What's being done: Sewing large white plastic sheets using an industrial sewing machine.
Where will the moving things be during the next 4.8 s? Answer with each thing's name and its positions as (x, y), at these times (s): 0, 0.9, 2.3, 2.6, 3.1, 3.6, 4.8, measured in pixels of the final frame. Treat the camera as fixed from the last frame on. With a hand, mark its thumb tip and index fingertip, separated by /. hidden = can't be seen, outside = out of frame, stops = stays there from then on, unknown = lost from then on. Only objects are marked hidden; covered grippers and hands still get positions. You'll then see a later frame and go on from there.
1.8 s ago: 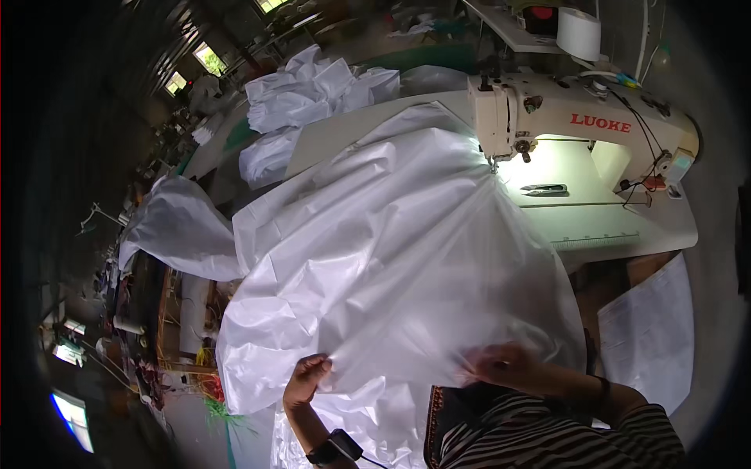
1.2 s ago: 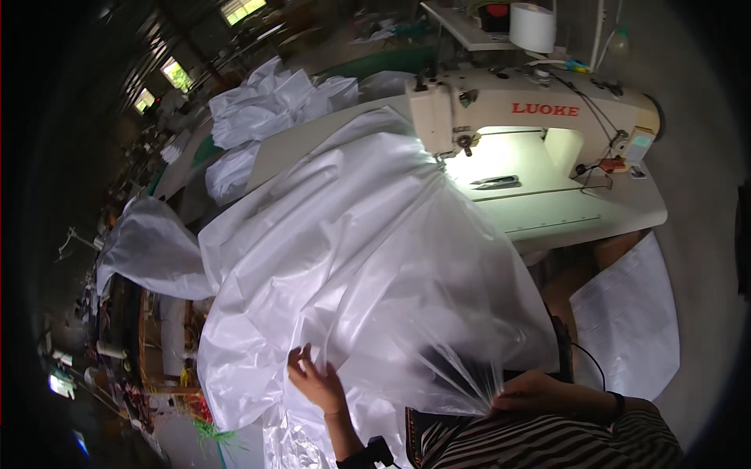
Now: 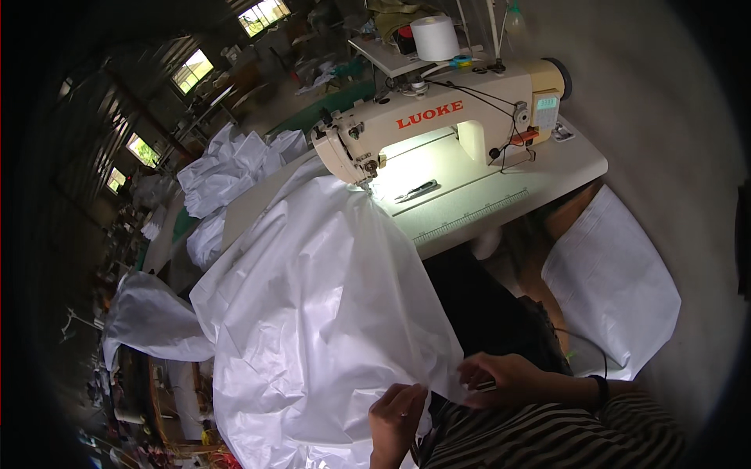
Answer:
large white plastic sheet: (323, 317) (309, 320) (292, 268) (295, 274) (300, 286) stops
left hand: (424, 393)/(421, 389) (434, 398)/(432, 394) (385, 284)/(390, 279) (383, 292)/(376, 281) (374, 319)/(366, 311) (416, 337)/(415, 328) (328, 309)/(314, 306)
right hand: (470, 398)/(468, 376) (445, 424)/(450, 409) (385, 252)/(383, 232) (391, 242)/(391, 223) (412, 308)/(414, 309) (425, 350)/(423, 346) (441, 355)/(449, 349)

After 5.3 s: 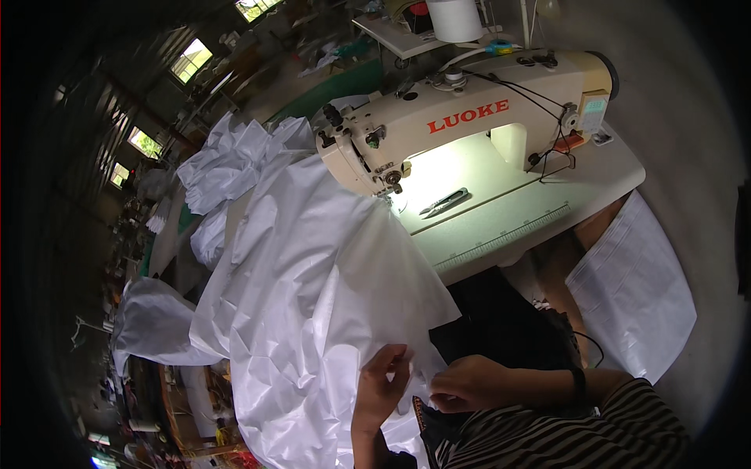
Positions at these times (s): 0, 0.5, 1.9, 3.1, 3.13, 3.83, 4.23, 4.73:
large white plastic sheet: (315, 307) (321, 306) (316, 303) (306, 289) (307, 288) (302, 286) stops
left hand: (406, 361)/(405, 350) (437, 350)/(439, 336) (455, 357)/(457, 338) (443, 350)/(438, 329) (429, 340)/(421, 319) (374, 292)/(356, 271) (394, 319)/(385, 297) (429, 344)/(437, 332)
right hand: (436, 404)/(440, 394) (448, 327)/(454, 319) (444, 309)/(441, 284) (407, 251)/(407, 240) (408, 252)/(407, 240) (407, 242)/(398, 217) (409, 243)/(400, 216) (411, 246)/(398, 222)

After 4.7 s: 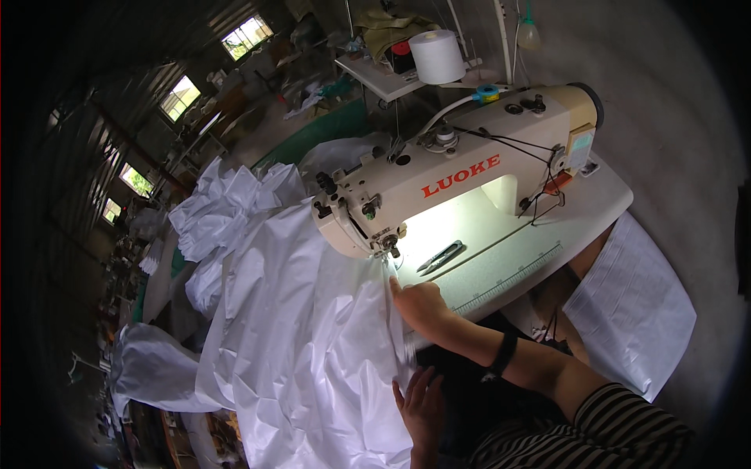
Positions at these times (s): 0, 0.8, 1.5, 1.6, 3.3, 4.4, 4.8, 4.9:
large white plastic sheet: (305, 340) (306, 341) (311, 348) (313, 346) (333, 357) (339, 377) (348, 379) (339, 387)
left hand: (434, 390)/(441, 379) (442, 391)/(446, 383) (417, 413)/(420, 406) (414, 415)/(416, 407) (327, 421)/(328, 413) (300, 404)/(283, 392) (290, 411)/(299, 419) (286, 412)/(294, 417)
right hand: (408, 298)/(394, 276) (429, 369)/(437, 364) (415, 388)/(428, 382) (416, 389)/(429, 383) (398, 266)/(409, 260) (488, 350)/(488, 344) (367, 411)/(369, 411) (390, 425)/(392, 433)

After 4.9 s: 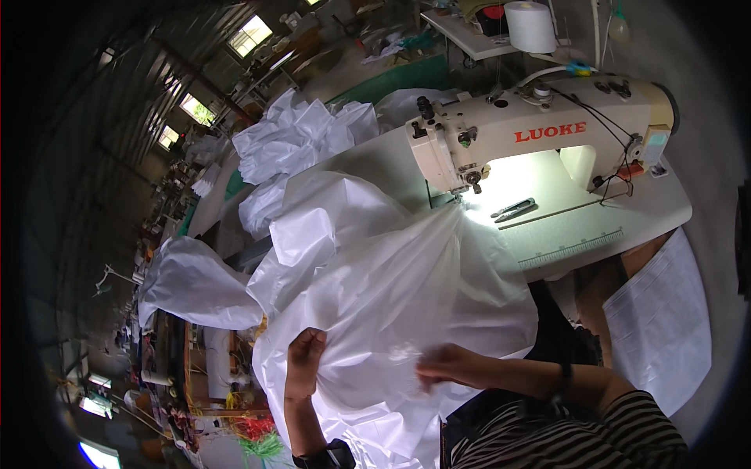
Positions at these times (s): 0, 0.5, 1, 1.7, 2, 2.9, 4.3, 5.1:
large white plastic sheet: (387, 313) (387, 309) (389, 299) (393, 308) (363, 291) (391, 307) (396, 297) (402, 277)
left hand: (325, 330)/(330, 337) (333, 355)/(341, 356) (366, 391)/(345, 386) (248, 385)/(244, 380) (176, 257)/(163, 245) (319, 285)/(304, 263) (485, 355)/(476, 358) (509, 355)/(508, 345)
right hand: (427, 364)/(425, 374) (442, 349)/(432, 342) (438, 346)/(426, 337) (493, 349)/(488, 345) (494, 371)/(485, 359) (527, 413)/(510, 409) (493, 378)/(497, 367) (495, 322)/(482, 328)

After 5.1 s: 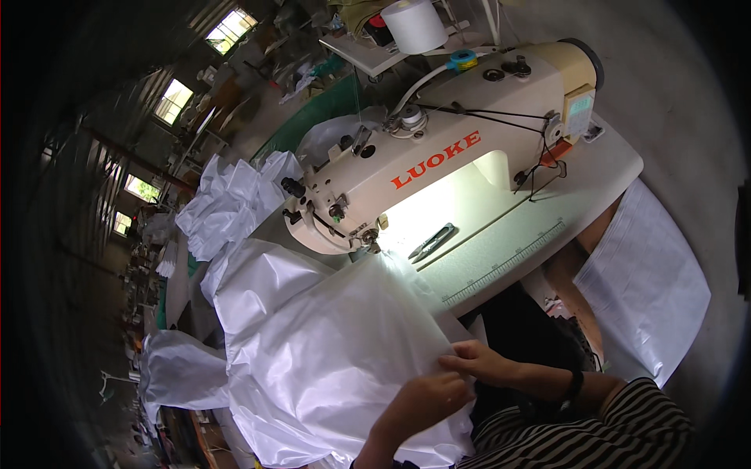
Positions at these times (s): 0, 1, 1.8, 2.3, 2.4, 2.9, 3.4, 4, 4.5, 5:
left hand: (462, 393)/(457, 384) (391, 286)/(387, 273) (384, 282)/(383, 260) (387, 281)/(385, 252) (386, 281)/(384, 254) (384, 279)/(386, 259) (381, 284)/(379, 257) (384, 282)/(385, 263) stops
right hand: (440, 364)/(433, 369) (399, 243)/(401, 238) (401, 262)/(407, 253) (404, 287)/(400, 274) (403, 277)/(406, 266) (402, 271)/(403, 266) (399, 267)/(405, 256) (400, 237)/(407, 231) (404, 233)/(411, 225) (393, 257)/(395, 253)

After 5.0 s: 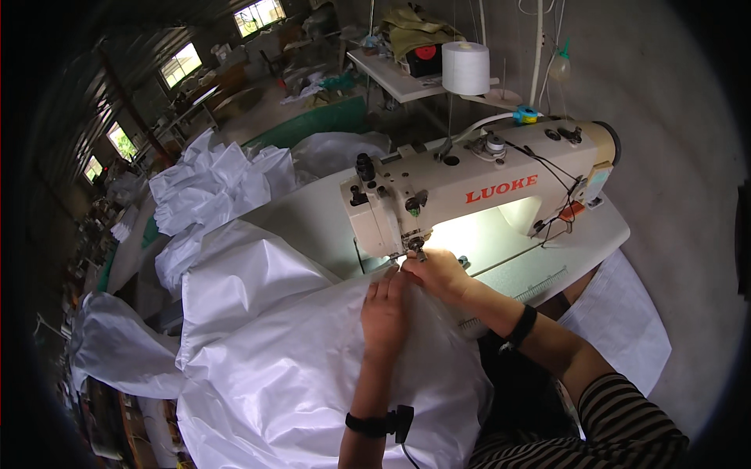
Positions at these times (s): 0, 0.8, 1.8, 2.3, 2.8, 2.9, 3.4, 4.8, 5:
left hand: (398, 297)/(403, 274) (399, 295)/(405, 273) (399, 296)/(403, 277) (396, 299)/(402, 284) (392, 299)/(395, 285) (395, 298)/(398, 284) (385, 290)/(391, 278) (392, 462)/(390, 455) (417, 453)/(405, 447)
right hand: (408, 274)/(410, 271) (423, 302)/(419, 289) (419, 294)/(417, 291) (418, 278)/(407, 269) (411, 287)/(405, 281) (418, 316)/(407, 304) (410, 310)/(400, 289) (458, 409)/(453, 396) (452, 429)/(450, 422)

